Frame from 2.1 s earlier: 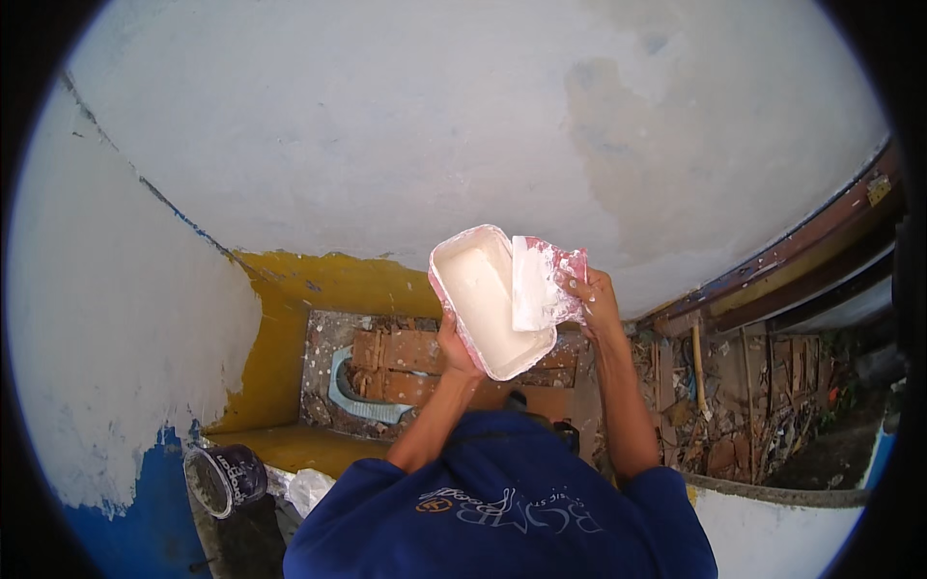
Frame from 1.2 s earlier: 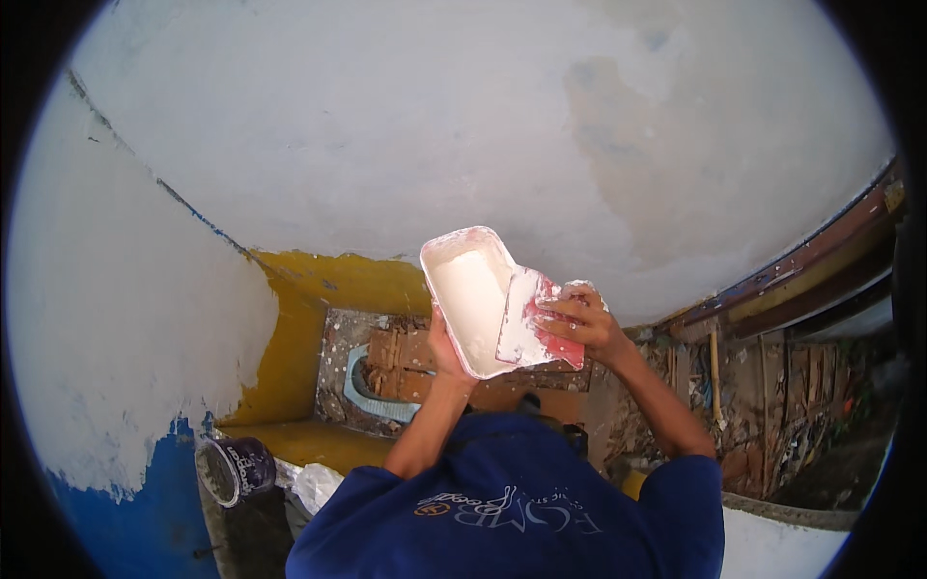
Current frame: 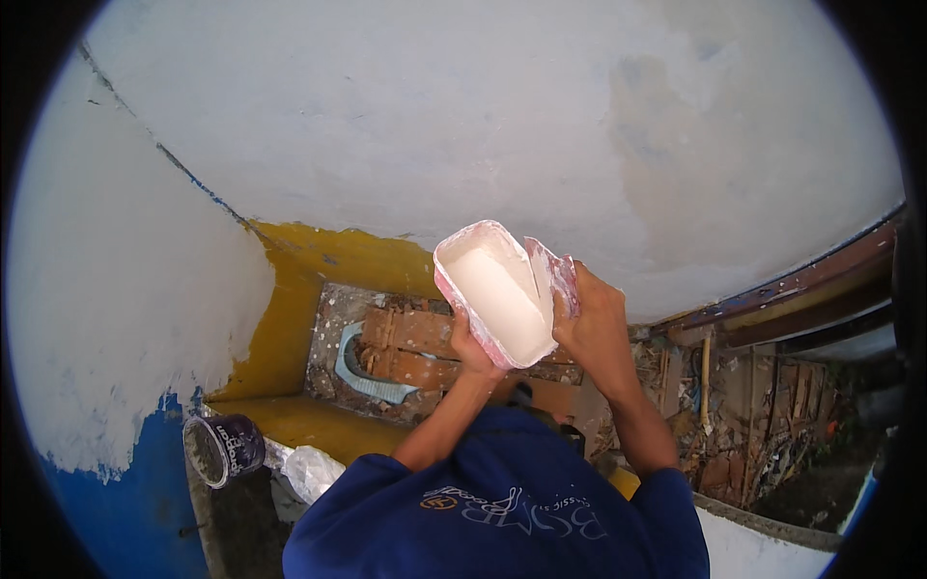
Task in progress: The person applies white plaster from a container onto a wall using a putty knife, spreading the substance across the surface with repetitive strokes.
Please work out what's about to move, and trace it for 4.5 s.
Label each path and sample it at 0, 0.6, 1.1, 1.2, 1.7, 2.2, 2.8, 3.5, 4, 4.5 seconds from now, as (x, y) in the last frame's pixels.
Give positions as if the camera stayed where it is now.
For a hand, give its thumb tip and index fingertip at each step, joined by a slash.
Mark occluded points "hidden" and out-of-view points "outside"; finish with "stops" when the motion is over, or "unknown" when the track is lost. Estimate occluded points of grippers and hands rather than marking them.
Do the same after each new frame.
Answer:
rectangular plastic plaster tub: (494, 294) (502, 301) (485, 309) (483, 312) (486, 315) (484, 314) (482, 312) (459, 315) (454, 312) (449, 310)
red plaster-coated putty knife: (552, 278) (526, 274) (503, 293) (498, 294) (489, 302) (500, 294) (494, 289) (474, 292) stops
left hand: (457, 305)/(486, 277) (464, 305)/(494, 284) (443, 309)/(481, 283) (440, 312)/(476, 284) (446, 316)/(478, 290) unknown
right hand: (559, 291)/(565, 275) (535, 289)/(538, 276) (516, 310)/(514, 294) (513, 316)/(512, 302) (505, 319)/(504, 307) (512, 309)/(518, 289) (506, 308)/(511, 291) (487, 308)/(489, 290) stops

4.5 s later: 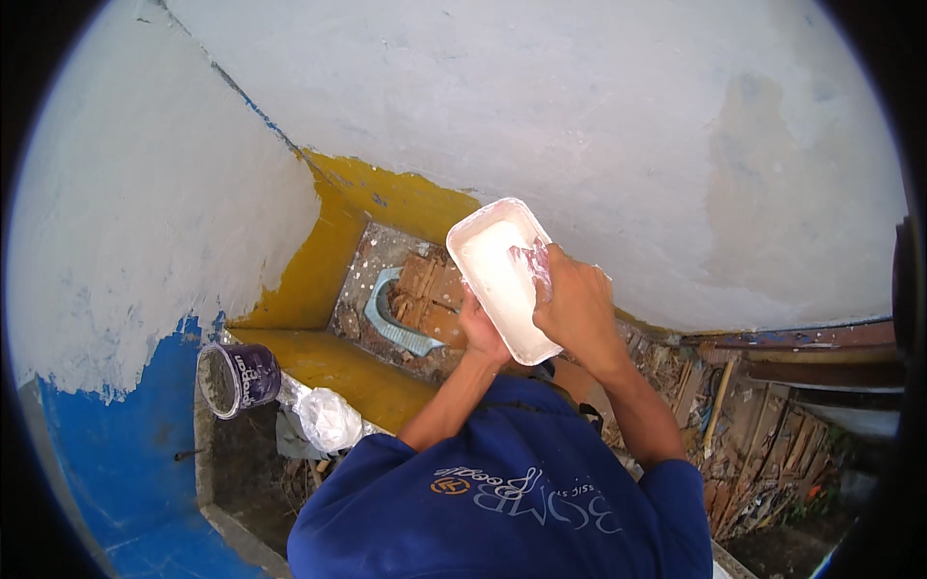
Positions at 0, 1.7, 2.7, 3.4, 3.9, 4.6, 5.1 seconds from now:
rectangular plastic plaster tub: (505, 281) (505, 274) (504, 268) (505, 267) (505, 274) (527, 246) (506, 261)
red plaster-coated putty knife: (533, 265) (528, 256) (524, 258) (543, 240) (521, 253) (604, 258) (812, 113)
left hand: (463, 278)/(502, 251) (458, 270)/(498, 245) (457, 266)/(497, 240) (458, 264)/(498, 239) (461, 268)/(501, 243) (486, 232)/(526, 217) (470, 245)/(512, 231)
right hand: (542, 287)/(550, 269) (536, 278)/(542, 261) (537, 273)/(545, 263) (544, 256)/(548, 241) (528, 269)/(533, 258) (622, 258)/(623, 243) (781, 134)/(804, 109)

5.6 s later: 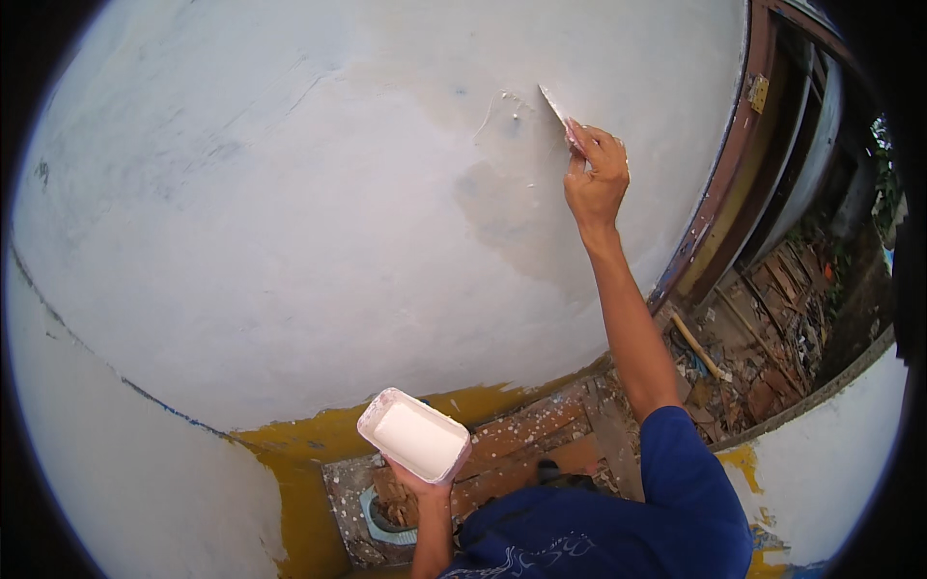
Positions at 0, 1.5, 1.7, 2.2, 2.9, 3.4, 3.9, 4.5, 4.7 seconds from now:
rectangular plastic plaster tub: (414, 436) (412, 445) (414, 440) (408, 452) (398, 454) (390, 460) (385, 459) (388, 459) (392, 456)
red plaster-coated putty knife: (563, 122) (522, 203) (492, 226) (528, 234) (517, 257) (618, 118) (484, 249) (645, 96) (597, 103)
left hand: (382, 448)/(400, 416) (382, 453)/(400, 424) (382, 452)/(401, 422) (376, 465)/(395, 435) (369, 467)/(383, 437) (359, 473)/(373, 443) (354, 470)/(367, 440) (356, 469)/(370, 438) (361, 466)/(375, 438)
right hand: (574, 158)/(567, 128) (521, 228)/(520, 201) (494, 247)/(492, 224) (527, 253)/(529, 229) (508, 285)/(504, 260) (615, 147)/(614, 126) (502, 272)/(494, 249) (637, 115)/(639, 104) (598, 128)/(596, 106)

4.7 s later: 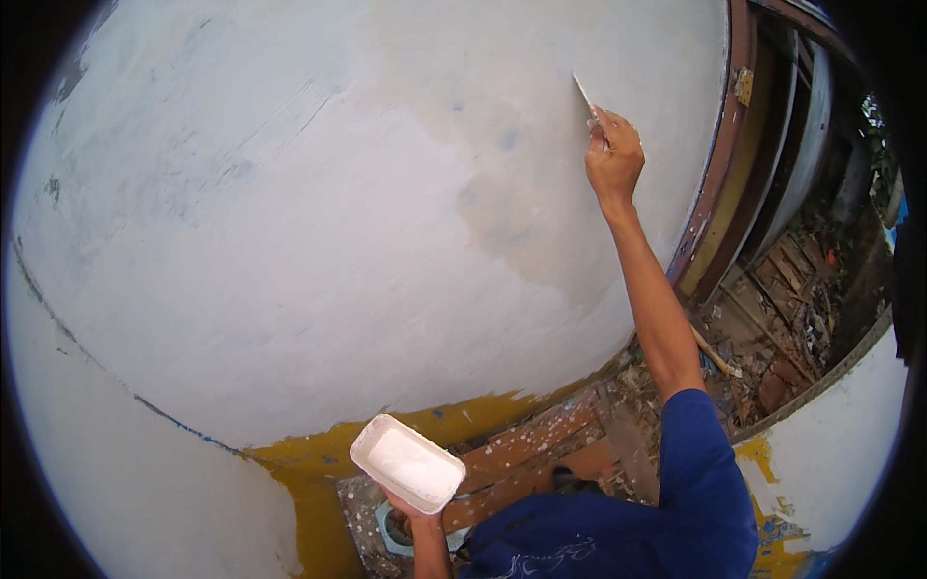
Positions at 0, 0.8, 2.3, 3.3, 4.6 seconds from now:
rectangular plastic plaster tub: (407, 463) (410, 464) (412, 463) (415, 462) (426, 478)
red plaster-coated putty knife: (589, 109) (452, 208) (526, 192) (411, 250) (411, 473)
left hand: (377, 474)/(390, 446) (378, 480)/(391, 450) (378, 475)/(393, 446) (378, 479)/(392, 447) (393, 493)/(405, 463)
right hand: (592, 132)/(589, 112) (484, 220)/(456, 197) (539, 214)/(526, 187) (432, 269)/(409, 253) (421, 480)/(425, 473)

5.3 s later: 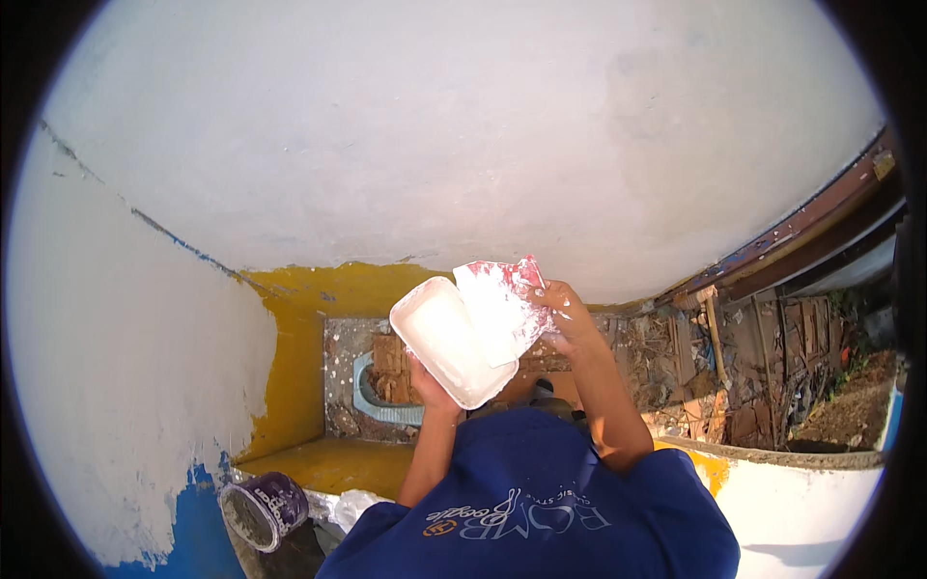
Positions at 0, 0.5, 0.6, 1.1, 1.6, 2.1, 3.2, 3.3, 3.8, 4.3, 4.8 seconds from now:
rectangular plastic plaster tub: (452, 343) (457, 332) (455, 332) (448, 334) (446, 334) hidden hidden hidden (424, 339) (421, 338) (416, 336)
red plaster-coated putty knife: (503, 305) (738, 78) (693, 44) (748, 71) (731, 55) (649, 113) (624, 134) (678, 104) (628, 152) (635, 181) (594, 181)
left hand: (406, 349)/(431, 319) (413, 331)/(442, 303) unknown
right hand: (524, 293)/(513, 288) (715, 100)/(725, 82) (671, 77)/(693, 46) (737, 95)/(747, 69) (722, 74)/(730, 48) (620, 139)/(636, 108) (621, 169)/(632, 134) (659, 141)/(674, 104) (602, 184)/(616, 152) (620, 210)/(635, 178) (593, 213)/(599, 179)

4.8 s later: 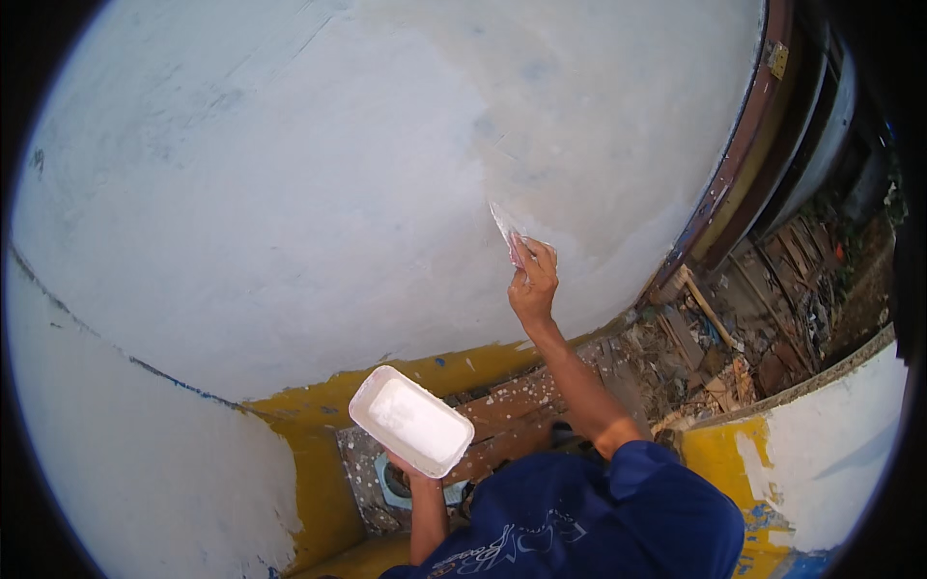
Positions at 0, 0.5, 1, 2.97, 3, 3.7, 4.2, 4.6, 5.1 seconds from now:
rectangular plastic plaster tub: (411, 421) (407, 427) (411, 422) (431, 411) (431, 411) (449, 414) (453, 415) (450, 413) (440, 416)
red plaster-coated putty knife: (513, 237) (492, 219) (472, 214) (533, 119) (524, 137) (508, 161) (512, 171) (561, 115) (550, 164)
left hand: (379, 431)/(397, 399) (375, 437)/(390, 405) (377, 433)/(392, 402) (397, 422)/(413, 391) (397, 422)/(413, 391) (412, 427)/(427, 394) (416, 430)/(430, 399) (416, 428)/(429, 397) (405, 430)/(421, 398)
right hand: (524, 264)/(515, 235) (515, 244)/(504, 213) (497, 244)/(482, 208) (540, 161)/(520, 127) (535, 175)/(514, 144) (532, 187)/(508, 155) (533, 197)/(508, 168) (565, 158)/(551, 121) (550, 211)/(534, 173)

